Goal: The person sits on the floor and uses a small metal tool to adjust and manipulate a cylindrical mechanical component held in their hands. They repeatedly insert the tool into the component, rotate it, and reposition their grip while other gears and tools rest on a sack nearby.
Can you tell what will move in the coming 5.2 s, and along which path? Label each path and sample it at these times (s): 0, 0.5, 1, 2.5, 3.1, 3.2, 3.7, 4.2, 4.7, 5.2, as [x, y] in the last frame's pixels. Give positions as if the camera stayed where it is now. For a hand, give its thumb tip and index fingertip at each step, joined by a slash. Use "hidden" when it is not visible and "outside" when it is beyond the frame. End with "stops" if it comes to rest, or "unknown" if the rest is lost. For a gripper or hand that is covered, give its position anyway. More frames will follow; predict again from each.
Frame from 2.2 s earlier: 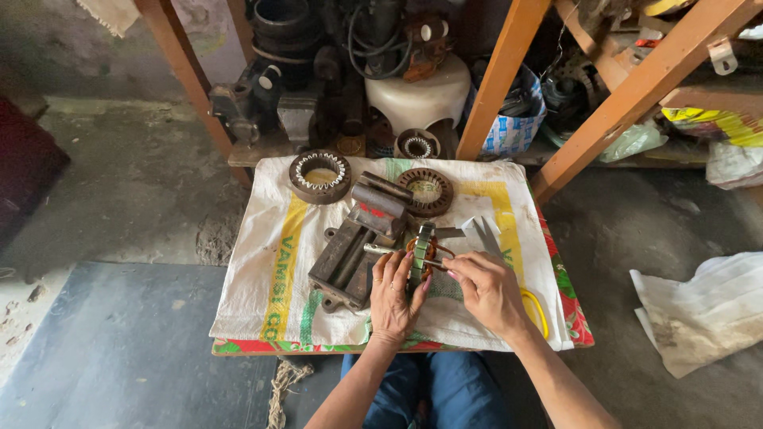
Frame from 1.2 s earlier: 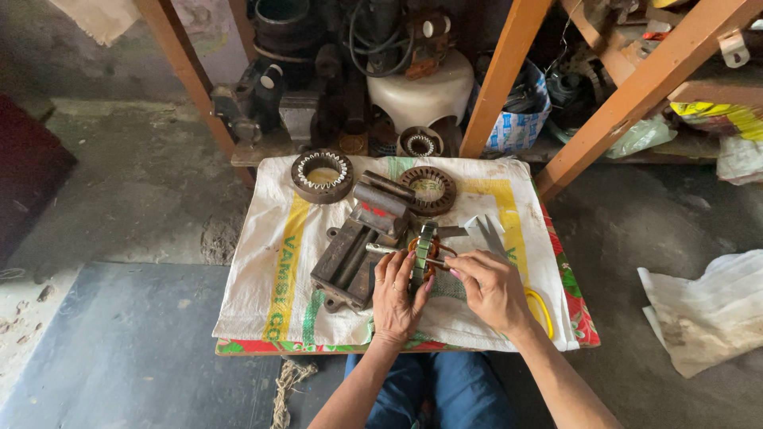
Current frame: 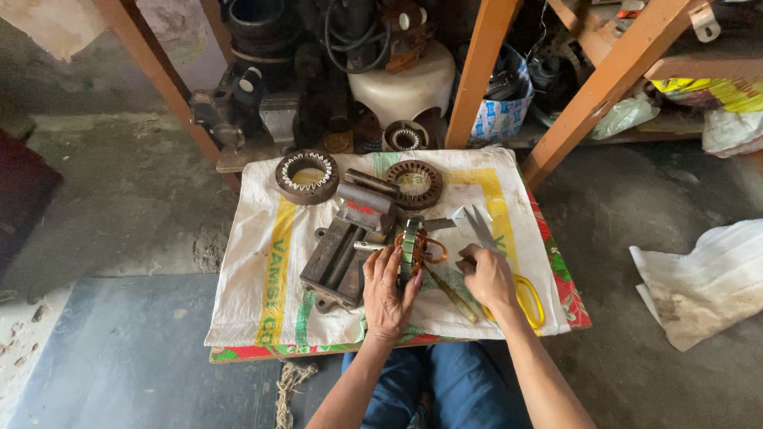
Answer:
small dark flat metal tool: [465, 267] [473, 255] [406, 250] hidden hidden hidden hidden [418, 247] hidden hidden
left hand: [420, 277]/[398, 247] [421, 276]/[398, 246] [420, 278]/[397, 247] [425, 286]/[395, 271] stops
right hand: [461, 261]/[460, 250] [468, 250]/[475, 249] [412, 252]/[404, 243] [411, 263]/[404, 262] [414, 262]/[411, 260] [416, 264]/[413, 262] [415, 263]/[408, 257] [428, 260]/[415, 249] [406, 247]/[401, 242] [407, 267]/[401, 257]

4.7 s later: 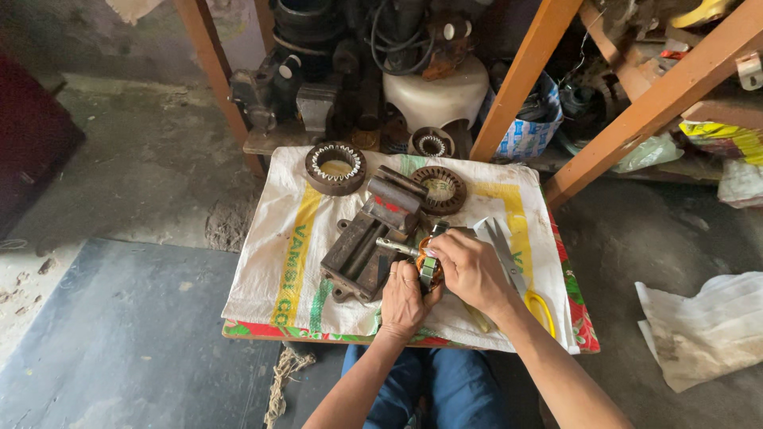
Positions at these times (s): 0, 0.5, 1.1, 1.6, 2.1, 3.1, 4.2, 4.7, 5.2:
small dark flat metal tool: hidden hidden hidden [441, 262] [473, 280] hidden hidden hidden hidden
left hand: [439, 284]/[416, 270] [443, 288]/[417, 270] [440, 284]/[415, 272] [439, 284]/[414, 270] [442, 285]/[416, 272] [407, 268]/[399, 256] [415, 274]/[413, 271] [448, 295]/[419, 288] [434, 287]/[412, 274]
right hand: [438, 249]/[433, 243] [436, 268]/[431, 258] [445, 271]/[444, 268] [453, 264]/[445, 256] [476, 272]/[481, 257] [479, 276]/[476, 268] [480, 280]/[475, 270] [476, 276]/[473, 268] [474, 273]/[471, 267]

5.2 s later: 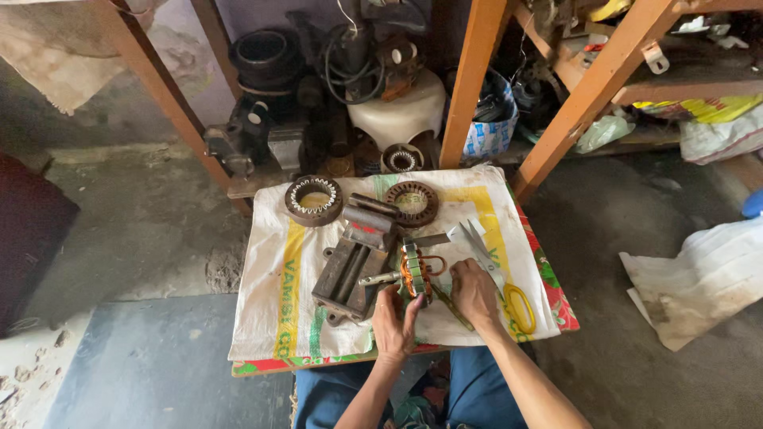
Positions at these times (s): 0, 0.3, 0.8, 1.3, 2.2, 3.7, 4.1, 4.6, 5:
left hand: [419, 296]/[398, 288] [395, 277]/[392, 270] [401, 271]/[404, 266] [403, 271]/[405, 266] [407, 265]/[407, 271] [427, 267]/[409, 270] [428, 268]/[409, 274] [433, 268]/[411, 267] [404, 263]/[408, 266]
right hand: [457, 274]/[454, 270] [467, 263]/[468, 256] [418, 276]/[428, 259] [419, 276]/[431, 257] [420, 278]/[426, 262] [424, 261]/[424, 262] [427, 257]/[430, 267] [425, 261]/[430, 262] [424, 258]/[426, 256]

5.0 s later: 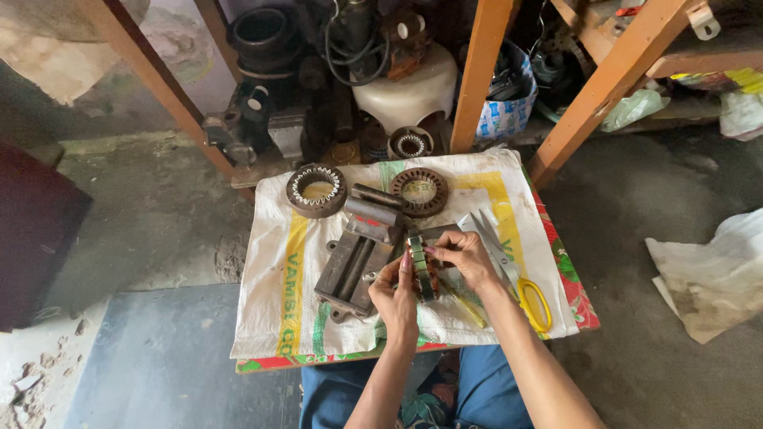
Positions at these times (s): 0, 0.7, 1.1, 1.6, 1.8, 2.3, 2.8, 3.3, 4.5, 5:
left hand: [407, 259]/[412, 260] [410, 254]/[413, 263] [410, 255]/[414, 262] [408, 255]/[411, 264] [406, 255]/[410, 267] [405, 255]/[407, 270] [404, 255]/[406, 264] [432, 272]/[428, 249] [427, 267]/[429, 252] [441, 264]/[428, 255]
right hand: [429, 251]/[431, 249] [436, 255]/[432, 244] [435, 257]/[429, 246] [432, 267]/[427, 250] [432, 265]/[427, 251] [430, 267]/[432, 262] [437, 272]/[440, 247] [445, 273]/[442, 264] [441, 266]/[439, 262] [448, 253]/[442, 243]

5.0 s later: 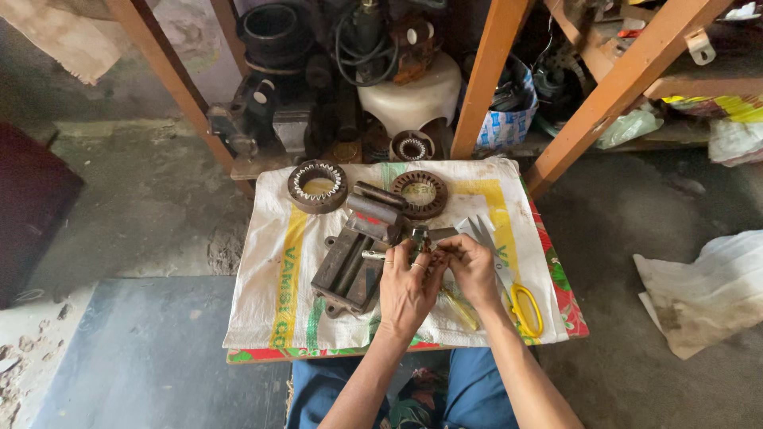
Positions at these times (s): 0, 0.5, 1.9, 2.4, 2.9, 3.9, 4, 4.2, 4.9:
green stator with copper windings and shaft: [421, 253] [417, 258] [413, 272] [411, 271] [413, 265] [417, 271] [417, 271] [416, 270] [414, 257]
left hand: [442, 264]/[430, 254] [421, 260]/[415, 259] [409, 247]/[411, 238] [408, 247]/[406, 227] [410, 248]/[412, 241] [413, 241]/[416, 234] [412, 242]/[414, 233] [409, 240]/[409, 232] [426, 269]/[405, 234]
right hand: [447, 255]/[441, 245] [423, 247]/[427, 236] [423, 248]/[416, 239] [426, 246]/[417, 237] [426, 245]/[419, 238] [427, 266]/[423, 251] [425, 265]/[422, 252] [421, 264]/[421, 255] [423, 255]/[424, 251]

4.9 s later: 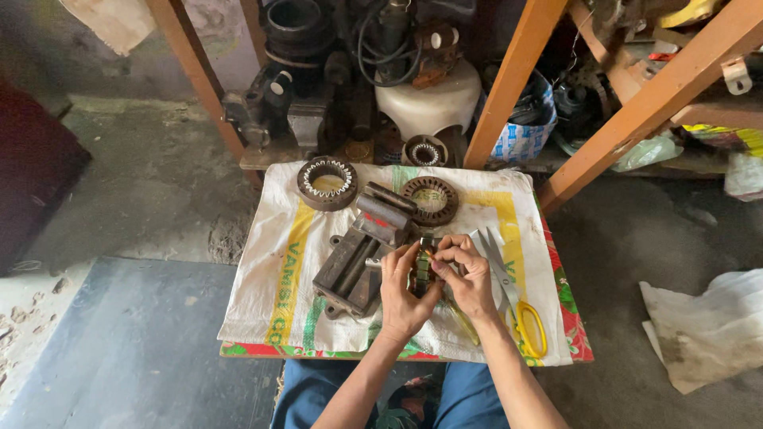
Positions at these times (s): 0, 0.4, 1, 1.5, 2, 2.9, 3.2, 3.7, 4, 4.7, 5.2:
left hand: [434, 281]/[417, 243] [438, 270]/[413, 244] [442, 271]/[414, 245] [439, 268]/[413, 248] [440, 271]/[412, 245] [440, 268]/[404, 243] [441, 273]/[407, 243] [434, 278]/[424, 250] [429, 287]/[426, 256] [426, 271]/[423, 265] [420, 267]/[425, 261]
right hand: [432, 265]/[434, 262] [439, 260]/[436, 257] [441, 250]/[441, 256] [439, 255]/[441, 261] [433, 263]/[438, 260] [434, 268]/[437, 261] [442, 263]/[443, 258] [442, 268]/[432, 260] [433, 269]/[434, 261] [434, 265]/[437, 261] [436, 260]/[440, 259]

